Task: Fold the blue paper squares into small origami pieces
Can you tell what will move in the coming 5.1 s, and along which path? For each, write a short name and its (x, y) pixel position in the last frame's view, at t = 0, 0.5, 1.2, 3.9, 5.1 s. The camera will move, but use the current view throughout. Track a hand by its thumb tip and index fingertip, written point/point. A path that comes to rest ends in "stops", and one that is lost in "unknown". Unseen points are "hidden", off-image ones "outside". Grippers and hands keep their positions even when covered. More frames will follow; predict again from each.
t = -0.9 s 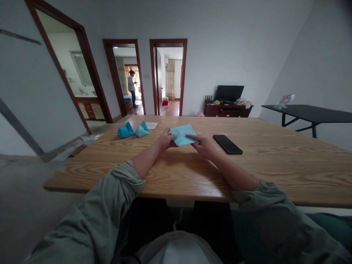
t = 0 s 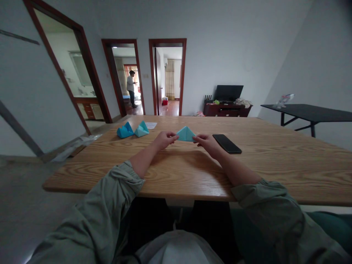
light blue origami paper: (185, 134) (183, 145) (187, 147) (193, 139) (187, 139)
left hand: (179, 137)/(177, 139) (183, 144)/(182, 144) (185, 148)/(181, 150) (195, 146)/(193, 145) (190, 141)/(185, 137)
right hand: (193, 138)/(194, 141) (187, 147)/(187, 145) (187, 144)/(185, 147) (196, 138)/(195, 131) (188, 142)/(181, 138)

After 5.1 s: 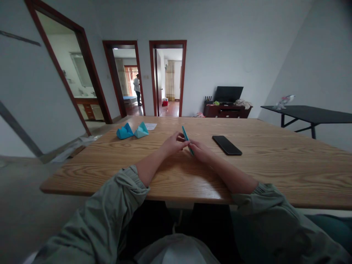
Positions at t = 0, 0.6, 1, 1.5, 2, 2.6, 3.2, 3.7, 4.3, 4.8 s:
light blue origami paper: (187, 140) (187, 140) (189, 143) (189, 144) (188, 153) (186, 155) (185, 152) stops
left hand: (190, 142)/(185, 139) (186, 143)/(183, 137) (185, 144)/(185, 139) (182, 143)/(184, 135) (181, 151)/(189, 146) (185, 164)/(185, 148) (187, 160)/(186, 148) (187, 157)/(186, 148) (187, 154)/(184, 146) (180, 157)/(183, 150)
right hand: (188, 144)/(180, 139) (187, 143)/(186, 138) (189, 142)/(190, 138) (195, 142)/(191, 138) unknown

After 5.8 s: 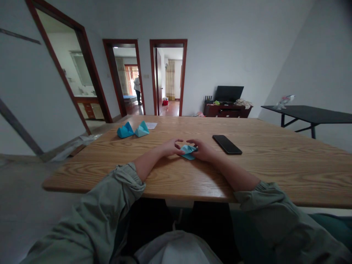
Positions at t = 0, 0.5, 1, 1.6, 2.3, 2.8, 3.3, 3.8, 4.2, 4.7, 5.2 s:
light blue origami paper: (188, 151) (186, 148) (187, 142) (187, 147) (186, 148) (185, 151) (183, 153) stops
left hand: (186, 155)/(184, 142) (183, 139)/(185, 142) (185, 145)/(186, 138) (187, 143)/(187, 143) (185, 145)/(185, 144) (183, 145)/(183, 144) (177, 147)/(180, 146) (173, 148)/(176, 147) (173, 150)/(177, 147) (173, 149)/(179, 145) (174, 149)/(179, 143)
right hand: (191, 154)/(187, 142) (191, 148)/(183, 142) (190, 141)/(187, 141) (188, 140)/(187, 139) (187, 144)/(186, 142) (190, 145)/(192, 145) (193, 147)/(192, 147) (195, 149)/(193, 149) (187, 155)/(190, 151) (186, 145)/(192, 150) (189, 146)/(192, 149)

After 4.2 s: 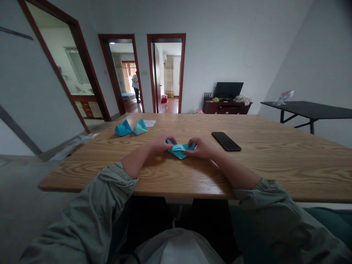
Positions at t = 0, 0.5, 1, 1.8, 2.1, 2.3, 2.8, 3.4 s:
light blue origami paper: (180, 150) (181, 149) (180, 148) (181, 147) (181, 145) (181, 145) (183, 146) (179, 139)
right hand: (185, 153)/(189, 149) (185, 143)/(190, 148) (187, 143)/(191, 146) (186, 145)/(192, 146) (186, 142)/(194, 147) (187, 141)/(196, 148) (188, 141)/(194, 144) (193, 136)/(196, 128)

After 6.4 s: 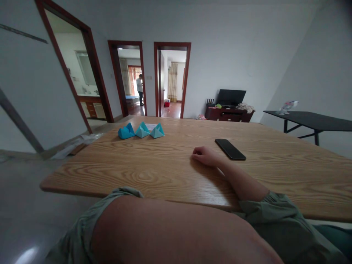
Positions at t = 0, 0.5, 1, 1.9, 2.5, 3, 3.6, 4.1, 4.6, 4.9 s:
darker blue origami boat: (126, 132) (126, 132) (127, 130) (179, 136) (188, 153) (189, 153) (189, 145) (189, 148) (194, 147) (195, 143)
right hand: (194, 156)/(194, 158) (195, 157)/(194, 158) (194, 157)/(195, 158) (195, 147)/(196, 148) (196, 148)/(196, 147) (197, 157)/(195, 150) (194, 150)/(193, 152) (192, 151)/(191, 154) (197, 140)/(193, 144) (203, 136)/(200, 145)

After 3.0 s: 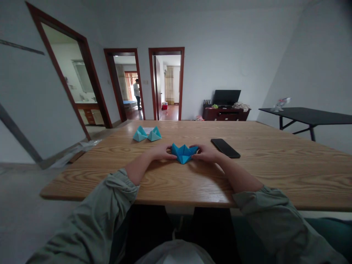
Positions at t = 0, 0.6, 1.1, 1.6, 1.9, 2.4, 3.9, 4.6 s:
darker blue origami boat: (184, 153) (183, 145) (183, 148) (187, 147) (188, 143) (182, 142) (189, 140) (185, 143)
left hand: (176, 159)/(177, 152) (180, 151)/(180, 150) (183, 148)/(182, 150) (188, 144)/(187, 148) (190, 154)/(190, 144) (187, 146)/(187, 143) (187, 142)/(182, 131) (187, 147)/(186, 143)
right hand: (192, 157)/(190, 150) (188, 150)/(188, 152) (185, 151)/(186, 154) (189, 141)/(187, 145) (195, 136)/(193, 145) (187, 145)/(186, 133) (195, 144)/(192, 133) (188, 147)/(187, 137)

